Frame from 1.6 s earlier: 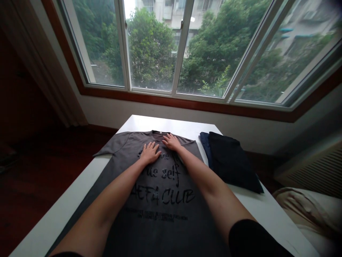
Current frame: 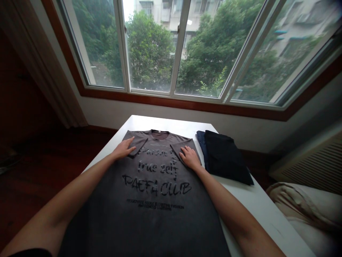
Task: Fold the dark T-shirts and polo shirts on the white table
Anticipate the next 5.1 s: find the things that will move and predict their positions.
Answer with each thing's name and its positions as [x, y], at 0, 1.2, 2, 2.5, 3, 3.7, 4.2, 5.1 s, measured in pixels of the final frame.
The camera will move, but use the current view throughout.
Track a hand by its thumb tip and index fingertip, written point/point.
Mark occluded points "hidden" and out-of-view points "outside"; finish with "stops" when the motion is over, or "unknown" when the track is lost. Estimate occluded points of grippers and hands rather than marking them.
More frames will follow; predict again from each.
dark gray printed T-shirt: [155, 177] [156, 176] [155, 177] [155, 177] [155, 178] [154, 179] [156, 178] [141, 182]
left hand: [135, 148]/[135, 138] [137, 142]/[140, 143] [136, 145]/[137, 149] [136, 140]/[132, 135] [139, 137]/[135, 132] unknown

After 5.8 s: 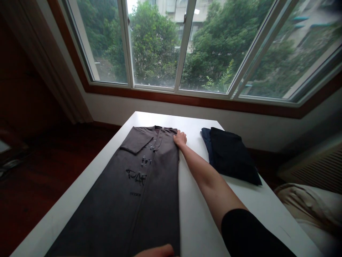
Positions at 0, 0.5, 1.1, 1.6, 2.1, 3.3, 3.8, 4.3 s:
dark gray printed T-shirt: [144, 177] [150, 177] [165, 178] [164, 178] [163, 182] [173, 183] [176, 181] [177, 180]
right hand: [174, 135]/[177, 132] [178, 134]/[176, 129] [181, 139]/[181, 133] [171, 143]/[171, 140] [138, 140]/[141, 136] [166, 133]/[164, 132] [171, 136]/[169, 132] [173, 133]/[171, 132]

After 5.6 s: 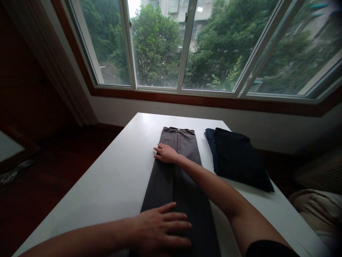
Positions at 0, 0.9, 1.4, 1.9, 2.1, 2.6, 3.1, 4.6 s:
dark gray printed T-shirt: [178, 180] [173, 177] [176, 184] [179, 193] [180, 196] [181, 205] [183, 210] [180, 192]
left hand: outside/[191, 249] outside outside outside outside outside outside [164, 160]/[161, 154]

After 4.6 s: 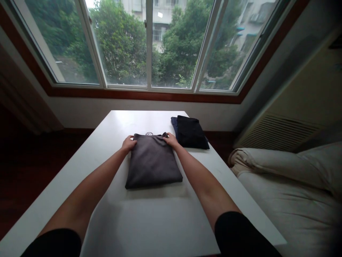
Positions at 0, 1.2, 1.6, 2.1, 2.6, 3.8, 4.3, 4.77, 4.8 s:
left hand: [138, 140]/[136, 137] [145, 142]/[143, 136] [147, 176]/[152, 162] [143, 187]/[150, 167] [127, 180]/[132, 174] [124, 189]/[135, 180] [130, 175]/[133, 174] [129, 161]/[131, 162] [128, 160]/[130, 161]

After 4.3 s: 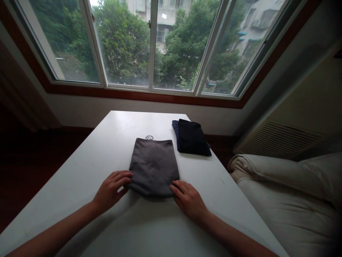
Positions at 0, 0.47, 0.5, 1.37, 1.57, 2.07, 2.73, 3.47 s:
dark gray printed T-shirt: [154, 166] [157, 168] [159, 170] [211, 91] [200, 119] [193, 137] stops
left hand: [128, 186]/[132, 184] [128, 173]/[130, 174] [127, 173]/[129, 174] [191, 76]/[190, 79] [186, 126]/[185, 125] [183, 154]/[184, 156] [146, 161]/[148, 157] [147, 172]/[144, 159]
right hand: [178, 197]/[170, 188] [192, 188]/[185, 184] [196, 188]/[189, 184] [257, 80]/[248, 84] [224, 131]/[222, 130] [200, 144]/[201, 138] [165, 167]/[163, 165] [158, 178]/[160, 163]

